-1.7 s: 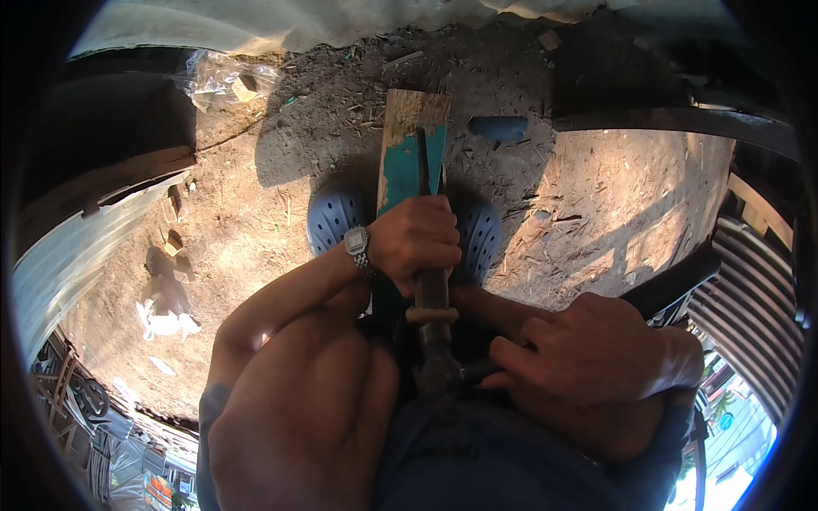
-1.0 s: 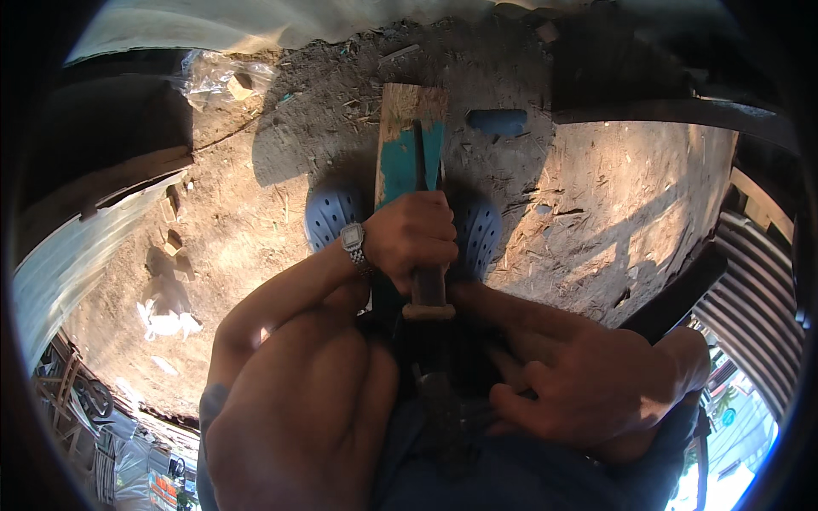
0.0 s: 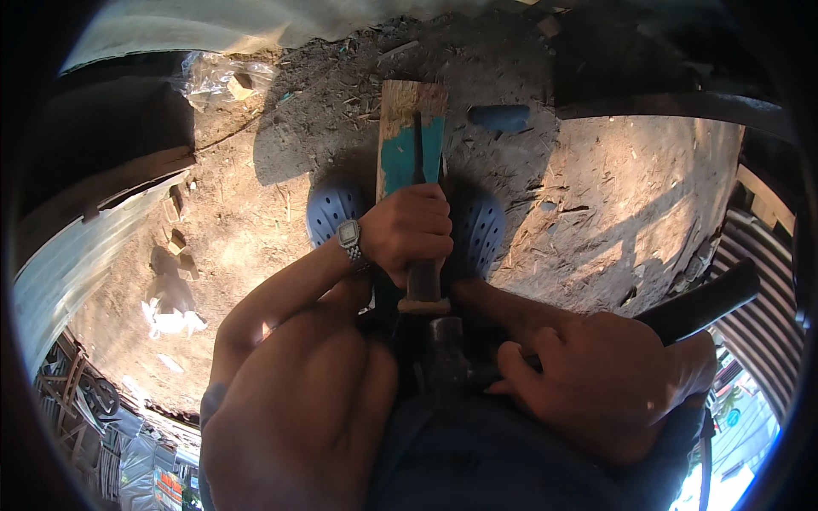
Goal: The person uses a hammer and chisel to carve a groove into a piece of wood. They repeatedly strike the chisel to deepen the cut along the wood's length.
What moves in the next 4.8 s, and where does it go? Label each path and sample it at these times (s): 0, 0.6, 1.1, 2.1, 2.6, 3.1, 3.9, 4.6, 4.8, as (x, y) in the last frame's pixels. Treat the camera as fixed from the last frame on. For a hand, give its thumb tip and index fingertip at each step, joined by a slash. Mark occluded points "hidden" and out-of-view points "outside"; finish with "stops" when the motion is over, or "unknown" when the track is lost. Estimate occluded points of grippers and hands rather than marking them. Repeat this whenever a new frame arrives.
wooden-handled chisel: (422, 226) (429, 239) (432, 238) (415, 217) (227, 181) (261, 172) (358, 211) (419, 200) (418, 202)
black-handled hammer: (588, 347) (582, 365) (584, 375) (584, 318) (546, 205) (512, 226) (517, 221) stops
left hand: (435, 274)/(433, 253) (422, 291)/(431, 269) (426, 291)/(437, 263) (435, 254)/(427, 235) (206, 196)/(209, 192) (260, 169)/(259, 167) (388, 239)/(380, 222) (419, 251)/(436, 229) (415, 257)/(429, 238)
right hand: (511, 407)/(535, 375) (509, 418)/(538, 380) (511, 411)/(542, 381) (516, 368)/(544, 336) (532, 211)/(539, 201) (497, 216)/(493, 222) (502, 206)/(506, 220) (502, 210)/(507, 222) (506, 215)/(509, 227)

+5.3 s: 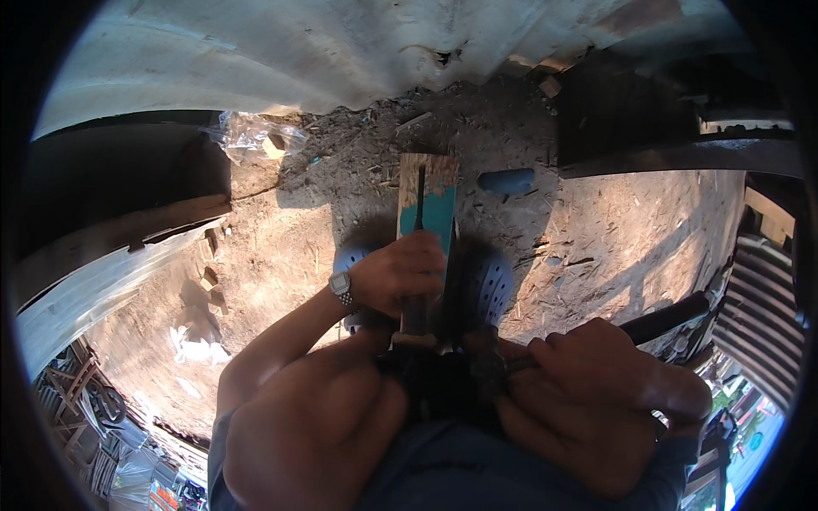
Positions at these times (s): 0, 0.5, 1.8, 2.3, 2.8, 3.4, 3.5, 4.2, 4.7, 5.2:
wooden-handled chisel: (417, 262) (405, 258) (412, 264) (413, 264) (413, 265) (412, 251) (406, 243) (398, 289) (412, 282) (411, 274)
black-handled hammer: (594, 342) (572, 361) (550, 359) (544, 332) (545, 355) (550, 334) (563, 347) (548, 355) stops
left hand: (424, 300)/(426, 287) (412, 291)/(416, 280) (426, 296)/(426, 283) (426, 296)/(426, 283) (425, 295)/(426, 285) (424, 281)/(425, 271) (418, 271)/(421, 260) (394, 327)/(408, 317) (404, 319)/(423, 312) (406, 313)/(420, 302)
right hand: (519, 375)/(543, 369) (481, 427)/(508, 391) (490, 411)/(495, 389) (493, 401)/(505, 374) (508, 408)/(512, 392) (491, 395)/(503, 369) (493, 401)/(505, 373) (487, 414)/(503, 384) (484, 415)/(502, 387) (490, 398)/(497, 391)

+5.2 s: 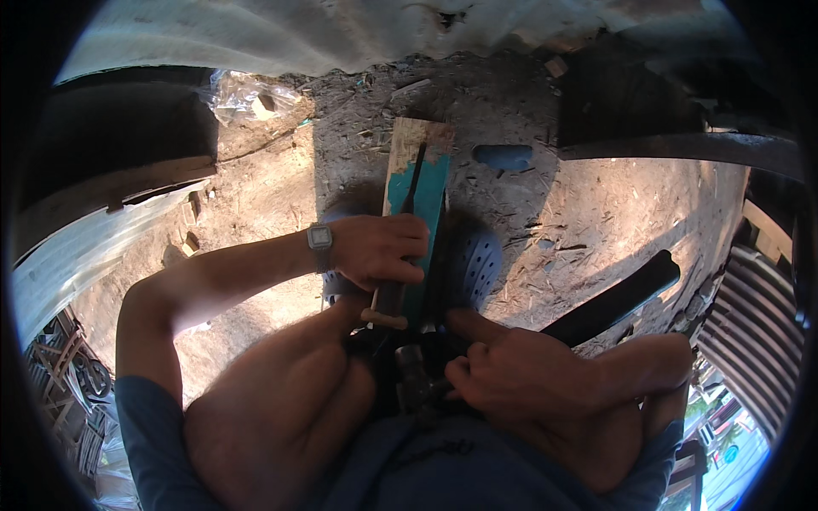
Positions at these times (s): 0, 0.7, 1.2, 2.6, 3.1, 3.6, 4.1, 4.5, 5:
wooden-handled chisel: (401, 243) (400, 245) (402, 243) (409, 237) (414, 228) (418, 256) (422, 258) (420, 248) (421, 248)
black-handled hammer: (537, 345) (537, 345) (536, 325) (536, 332) (541, 344) (547, 349) (553, 349) (564, 348) (535, 356)
left hand: (391, 284)/(407, 274) (391, 285)/(405, 275) (396, 282)/(409, 273) (397, 280)/(421, 270) (400, 271)/(426, 258) (405, 298)/(430, 287) (409, 299)/(433, 289) (405, 288)/(426, 281) (404, 288)/(428, 279)
right hand: (471, 385)/(480, 378) (469, 386)/(481, 377) (462, 383)/(480, 360) (457, 385)/(477, 363) (469, 387)/(495, 358) (478, 398)/(501, 367) (481, 410)/(502, 379) (482, 395)/(507, 370) (473, 401)/(497, 372)

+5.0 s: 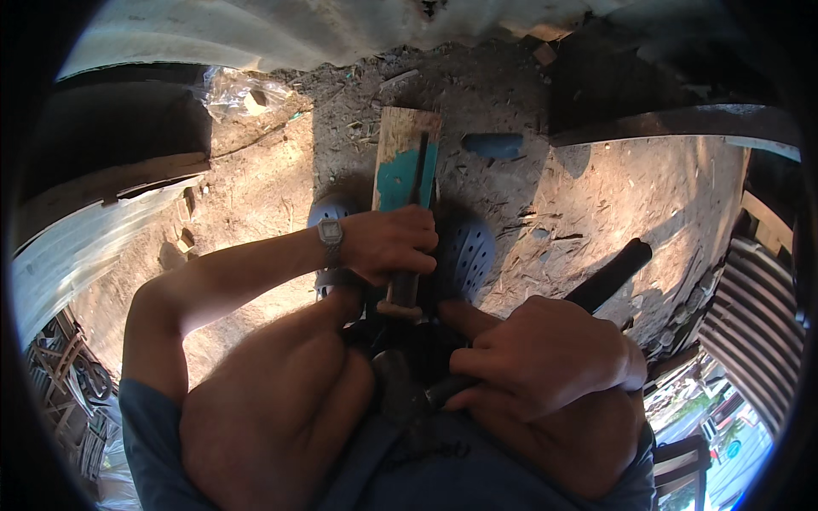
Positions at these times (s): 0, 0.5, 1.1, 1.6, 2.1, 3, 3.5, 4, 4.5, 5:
wooden-handled chisel: (410, 235) (411, 228) (419, 250) (420, 250) (428, 246) stops
black-handled hammer: (527, 340) (542, 333) (555, 325) (540, 403) (536, 381) (557, 403) (569, 374) (559, 397) (566, 391) (573, 374)
left hand: (394, 276)/(418, 267) (413, 273)/(422, 262) (417, 294)/(423, 282) (427, 293)/(427, 280) (440, 282)/(435, 274) (440, 283)/(433, 276) (442, 283)/(439, 276) stops
right hand: (461, 388)/(488, 358) (460, 368)/(495, 347) (473, 362)/(501, 338) (466, 395)/(487, 367) (461, 410)/(479, 379) (478, 415)/(493, 385) (482, 419)/(497, 390) (484, 420)/(499, 391) (486, 421)/(501, 394) (486, 424)/(501, 397)

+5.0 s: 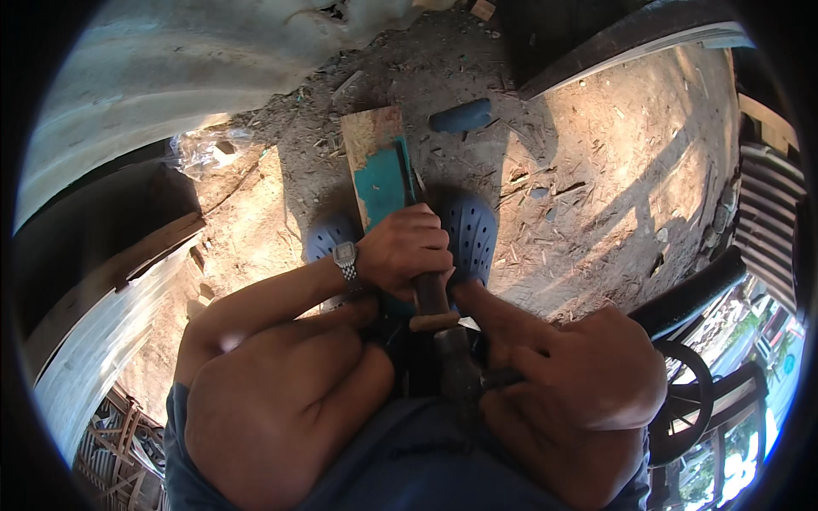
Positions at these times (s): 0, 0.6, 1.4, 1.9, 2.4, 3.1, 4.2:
black-handled hammer: (588, 346) (591, 350) (592, 367) (589, 351) (587, 338) (589, 395) (576, 330)
right hand: (502, 415)/(516, 384) (506, 418)/(519, 386) (512, 421)/(527, 390) (516, 419)/(528, 389) (520, 419)/(531, 390) stops

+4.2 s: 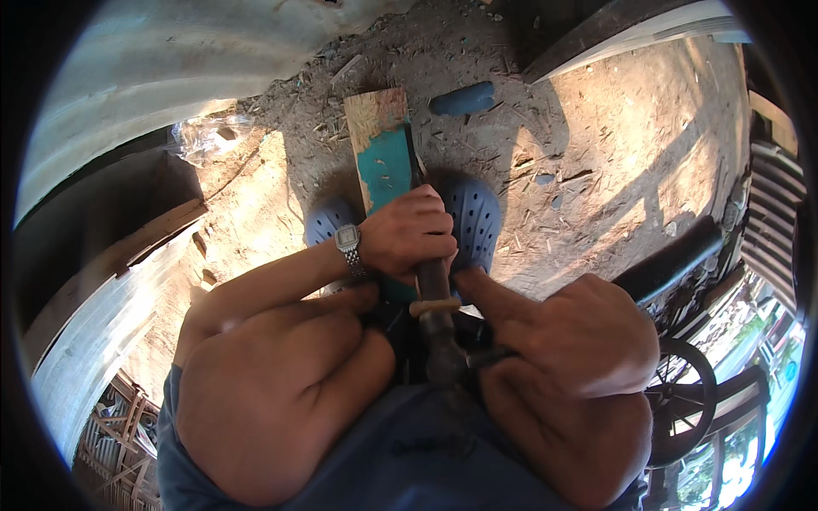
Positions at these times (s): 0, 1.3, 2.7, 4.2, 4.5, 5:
black-handled hammer: (575, 317) (571, 354) (573, 372) (579, 354) (596, 346) (576, 338)
right hand: (520, 409)/(535, 381) (517, 409)/(538, 379) (527, 416)/(538, 389) (528, 378)/(541, 354) (522, 367)/(532, 343) (519, 347)/(527, 324)

